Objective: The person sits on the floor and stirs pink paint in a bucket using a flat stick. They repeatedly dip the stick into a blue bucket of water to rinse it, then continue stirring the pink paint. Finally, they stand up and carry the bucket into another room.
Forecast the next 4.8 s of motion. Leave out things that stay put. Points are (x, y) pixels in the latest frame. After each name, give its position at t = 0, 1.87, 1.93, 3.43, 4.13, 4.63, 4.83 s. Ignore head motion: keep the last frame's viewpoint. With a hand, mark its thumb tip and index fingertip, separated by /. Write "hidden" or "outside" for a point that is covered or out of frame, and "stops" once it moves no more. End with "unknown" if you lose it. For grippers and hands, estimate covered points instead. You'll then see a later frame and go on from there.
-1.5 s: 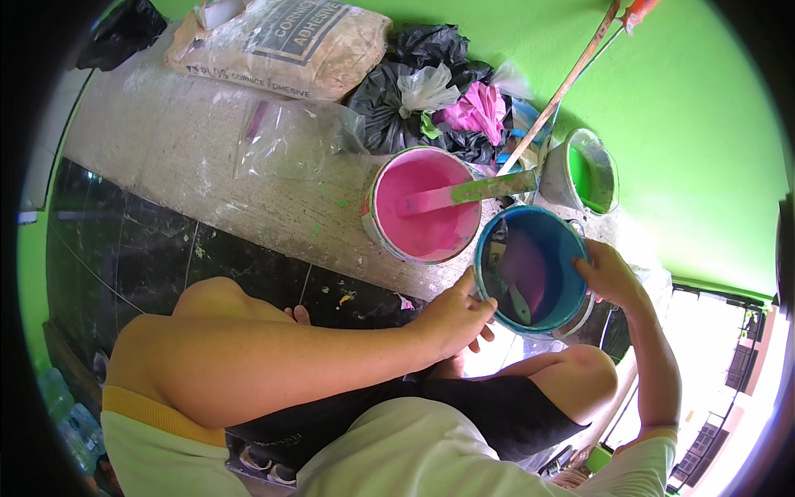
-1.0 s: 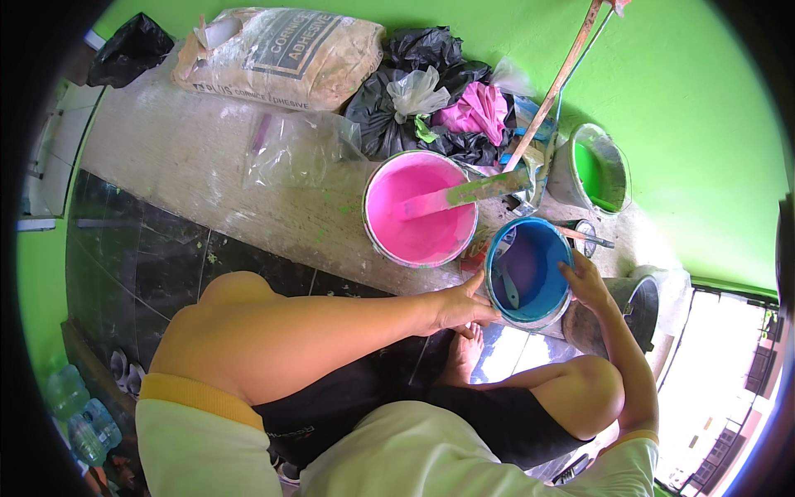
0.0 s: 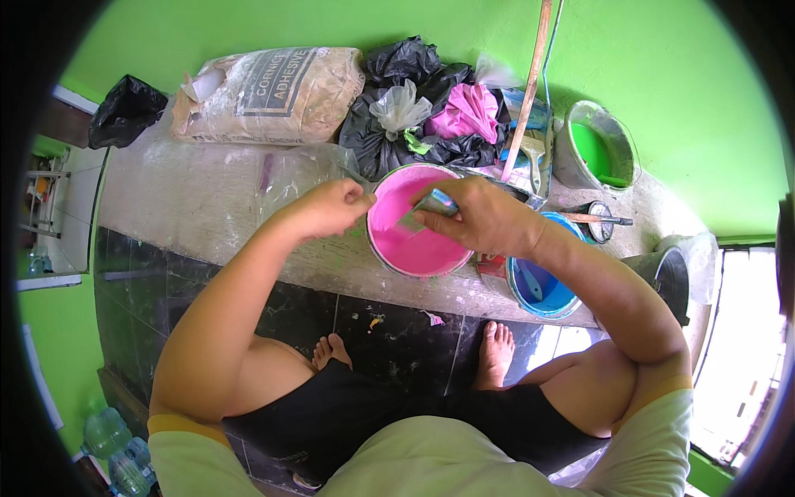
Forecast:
bucket of pink paint: (421, 224) (399, 398) (387, 405) hidden hidden hidden hidden
flat paint-stained stirring stick: (425, 210) (521, 435) (551, 474) hidden hidden hidden hidden
left hand: (377, 197)/(363, 204) (357, 417)/(318, 364) (358, 440)/(316, 388) unknown
right hand: (427, 216)/(429, 201) (592, 438)/(549, 383) outside/(605, 479) unknown

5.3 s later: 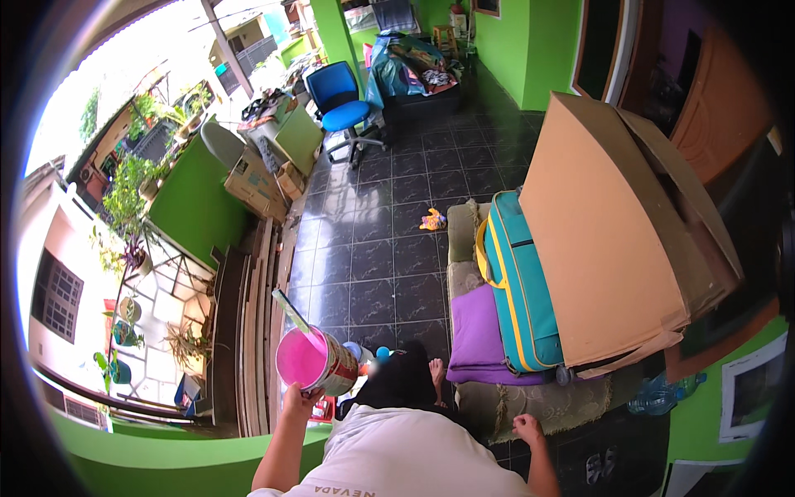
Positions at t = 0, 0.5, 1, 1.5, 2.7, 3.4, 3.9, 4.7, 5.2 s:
bucket of pink paint: (316, 362) (313, 302) (311, 244) (326, 184) (452, 87) (543, 86) (599, 102) (653, 114) (667, 116)
flat paint-stained stirring stick: (298, 321) (302, 266) (314, 219) (327, 163) (464, 80) (558, 89) (613, 108) (663, 120) (676, 120)
left hand: (300, 382)/(306, 378) (295, 313)/(303, 312) (296, 250)/(300, 256) (316, 183)/(318, 188) (443, 85)/(444, 88) (534, 80)/(535, 84) (591, 93)/(591, 98) (645, 109)/(645, 113) (660, 111)/(659, 114)
right hand: (514, 418)/(515, 420) (484, 421)/(484, 434) (454, 293)/(456, 304) (440, 212)/(445, 219) (498, 165)/(494, 169) (562, 142)/(559, 145) (601, 141)/(599, 144) (659, 116)/(661, 121) (674, 118)/(675, 123)

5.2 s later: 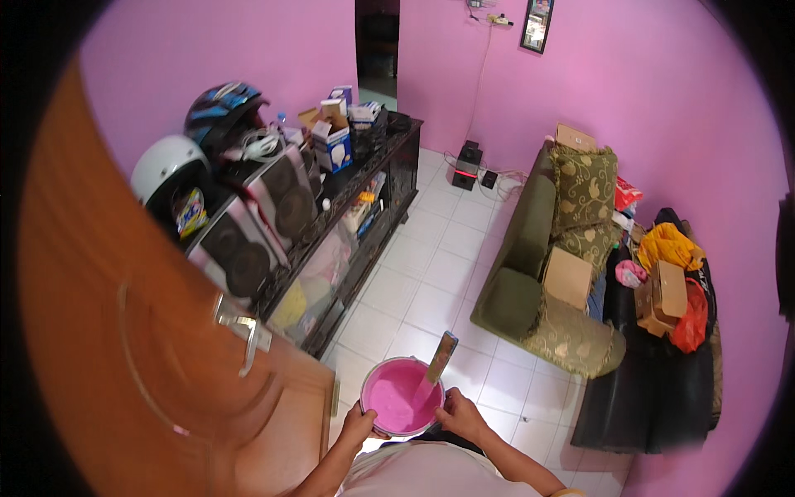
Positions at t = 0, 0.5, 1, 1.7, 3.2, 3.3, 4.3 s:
bucket of pink paint: (402, 396) (435, 255) (450, 177) (440, 126) (363, 89) (361, 88) (358, 73)
flat paint-stained stirring stick: (436, 367) (463, 233) (471, 165) (448, 116) (368, 84) (367, 83) (365, 69)
left hand: (374, 412)/(374, 399) (412, 267)/(411, 264) (431, 183)/(431, 185) (430, 132)/(425, 135) (357, 93)/(355, 98) (355, 92)/(353, 97) (351, 75)/(351, 78)
right hand: (435, 406)/(444, 400) (462, 259)/(472, 262) (469, 176)/(476, 180) (455, 122)/(459, 122) (372, 83)/(376, 85) (370, 82)/(375, 84) (365, 69)/(369, 70)

